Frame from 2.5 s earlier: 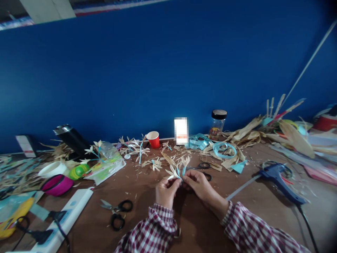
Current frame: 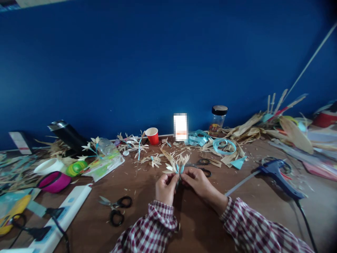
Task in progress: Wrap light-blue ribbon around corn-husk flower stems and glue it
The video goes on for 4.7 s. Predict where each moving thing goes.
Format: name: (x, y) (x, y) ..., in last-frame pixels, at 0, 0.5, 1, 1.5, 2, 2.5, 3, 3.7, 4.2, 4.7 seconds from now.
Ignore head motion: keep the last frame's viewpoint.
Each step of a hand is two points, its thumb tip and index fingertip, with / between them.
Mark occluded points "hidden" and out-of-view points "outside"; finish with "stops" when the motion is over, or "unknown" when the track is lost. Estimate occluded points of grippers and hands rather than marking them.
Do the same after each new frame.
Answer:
corn-husk flower on long wire stem: (183, 164) (183, 164) (184, 164) (184, 164) (180, 167) (209, 166) (210, 166) (194, 179) (185, 179) (184, 179)
corn-husk flower with short blue stem: (172, 169) (173, 168) (171, 169) (160, 165) stops
light-blue ribbon strip: (177, 186) (177, 186) (176, 186) (173, 187) (161, 244) (139, 187) (155, 204) (131, 212) (128, 214) (130, 220)
left hand: (179, 173)/(177, 176) (181, 175)/(178, 176) (178, 174)/(177, 177) (167, 171)/(158, 164) (164, 184)/(167, 184) (127, 182)/(135, 176) (127, 204)/(134, 179) (197, 189)/(200, 190) (186, 198)/(186, 194) (183, 196)/(181, 192)
right hand: (180, 174)/(182, 179) (181, 177)/(182, 180) (181, 175)/(183, 180) (181, 175)/(183, 178) (177, 179)/(180, 184) (211, 180)/(213, 188) (213, 176)/(214, 185) (195, 190)/(195, 197) (187, 190)/(188, 196) (186, 188)/(186, 195)

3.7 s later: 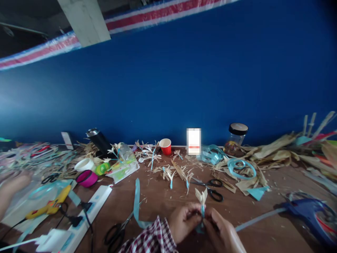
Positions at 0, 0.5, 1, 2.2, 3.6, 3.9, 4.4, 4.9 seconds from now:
corn-husk flower on long wire stem: (203, 203) (193, 200) (193, 199) (199, 194) (197, 192) stops
left hand: (204, 216)/(208, 218) (193, 221)/(194, 216) (191, 218)/(188, 211) (190, 211)/(193, 209) (190, 208)/(192, 210) (190, 209)/(192, 210) (190, 208)/(194, 211) (193, 205)/(194, 211)
right hand: (203, 217)/(203, 223) (194, 213)/(195, 219) (194, 211)/(194, 217) (196, 204)/(199, 211) (195, 203)/(196, 209) (194, 203)/(193, 205) (212, 202)/(211, 199) (241, 189)/(237, 186)

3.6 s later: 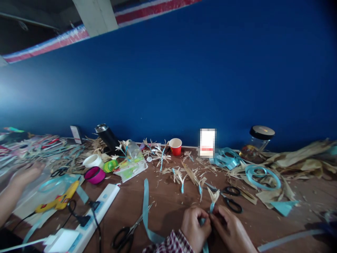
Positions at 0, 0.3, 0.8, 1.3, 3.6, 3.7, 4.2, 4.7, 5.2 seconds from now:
corn-husk flower on long wire stem: (213, 201) (213, 200) (212, 200) (211, 199) (206, 193) (207, 194) (219, 206) (216, 208) (215, 210)
light-blue ribbon strip: (153, 236) (152, 237) (152, 238) (157, 234) (212, 239) (213, 247) (161, 240) (157, 241) (161, 247)
left hand: (206, 218)/(207, 220) (205, 219)/(207, 220) (206, 219)/(210, 222) (209, 216)/(211, 223) (216, 216)/(209, 217) (216, 217)/(210, 218) (216, 225)/(215, 231) (209, 228)/(212, 221) (210, 241)/(217, 238)
right hand: (212, 214)/(213, 220) (212, 214)/(210, 215) (234, 215)/(231, 210) (270, 203)/(264, 199) outside outside (229, 221)/(225, 213) (219, 216)/(219, 214) (219, 217)/(219, 214)

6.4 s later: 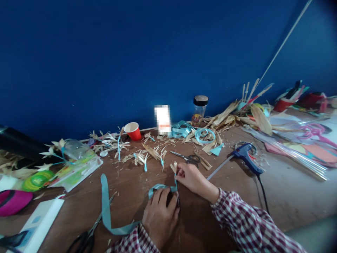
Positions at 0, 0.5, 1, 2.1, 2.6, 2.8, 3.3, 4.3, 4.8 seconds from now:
blue hot glue gun: (244, 153) (244, 153) (248, 152) (185, 170) (172, 171) (172, 170) (189, 172) (196, 188) (193, 195)
right hand: (177, 177)/(177, 174) (216, 167)/(212, 159) (254, 161)/(254, 155) (186, 182)/(186, 172) (177, 182)/(176, 171) (176, 182)/(177, 173) (191, 183)/(190, 185) (200, 194)/(201, 201) (198, 205)/(204, 206)

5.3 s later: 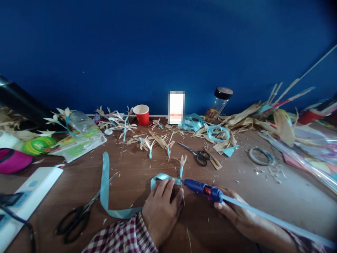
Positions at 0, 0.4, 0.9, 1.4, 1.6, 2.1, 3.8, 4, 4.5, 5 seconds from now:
blue hot glue gun: (203, 192) (204, 193) (202, 191) (205, 187) (204, 190) (203, 190) (263, 161) (264, 164) stops

